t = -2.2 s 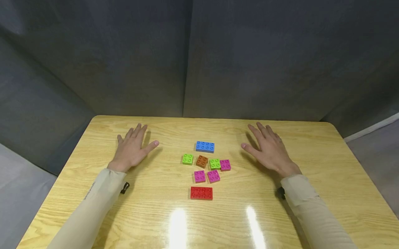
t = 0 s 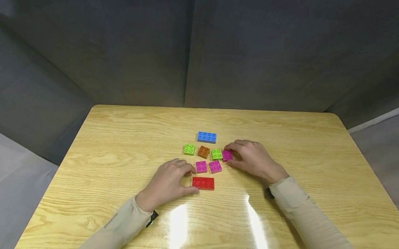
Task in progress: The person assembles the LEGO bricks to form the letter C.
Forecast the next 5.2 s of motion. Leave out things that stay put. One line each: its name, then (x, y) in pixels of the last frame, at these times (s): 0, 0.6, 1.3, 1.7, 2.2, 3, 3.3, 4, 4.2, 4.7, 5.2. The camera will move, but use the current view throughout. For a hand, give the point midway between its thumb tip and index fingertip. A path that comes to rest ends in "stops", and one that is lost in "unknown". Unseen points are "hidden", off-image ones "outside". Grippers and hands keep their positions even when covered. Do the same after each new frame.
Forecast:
magenta 2x2 LEGO brick: (228, 155) (228, 155) (229, 154) (228, 153) (229, 152) (225, 160) (224, 162) (220, 170) (220, 171) (218, 175) (215, 179)
right hand: (231, 155) (231, 155) (233, 154) (231, 154) (232, 152) (228, 160) (227, 162) (222, 168) (222, 170) (221, 174) (218, 177)

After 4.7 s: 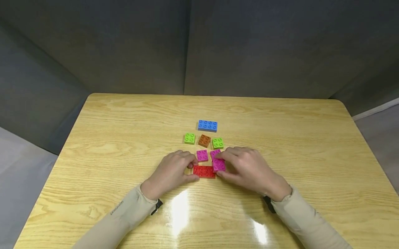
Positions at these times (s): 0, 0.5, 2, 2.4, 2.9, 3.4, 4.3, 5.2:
right hand: (222, 164) (219, 168) (217, 169) stops

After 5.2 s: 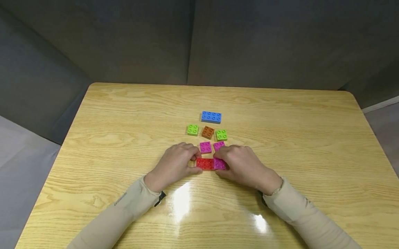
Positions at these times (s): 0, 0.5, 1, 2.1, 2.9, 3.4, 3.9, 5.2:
lime green 2x2 LEGO brick: (193, 130) (193, 130) (193, 130) (193, 129) (192, 130) (190, 133) (189, 138) (194, 157)
left hand: (206, 166) (206, 165) (200, 146) (203, 130) (201, 132) (200, 135) (199, 140) (203, 159)

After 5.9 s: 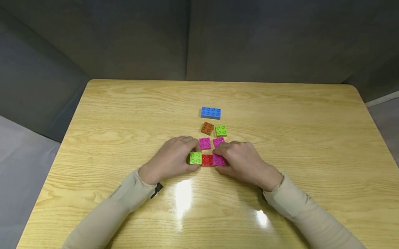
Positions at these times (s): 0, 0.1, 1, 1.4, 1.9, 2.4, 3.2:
left hand: (205, 159) (205, 160) (206, 159) (206, 159) (205, 160) (207, 161) (210, 127)

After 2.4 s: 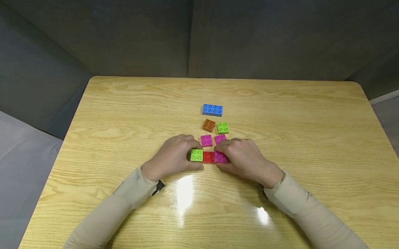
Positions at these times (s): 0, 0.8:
left hand: (209, 158) (212, 124)

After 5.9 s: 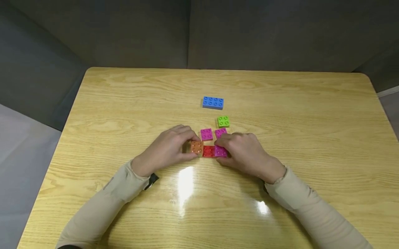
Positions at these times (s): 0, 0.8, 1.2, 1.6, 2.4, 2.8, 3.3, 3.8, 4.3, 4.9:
right hand: (222, 152) (222, 151) (219, 149) (206, 146) (206, 147) (205, 148) (206, 147) (218, 149) (222, 150) (222, 150)

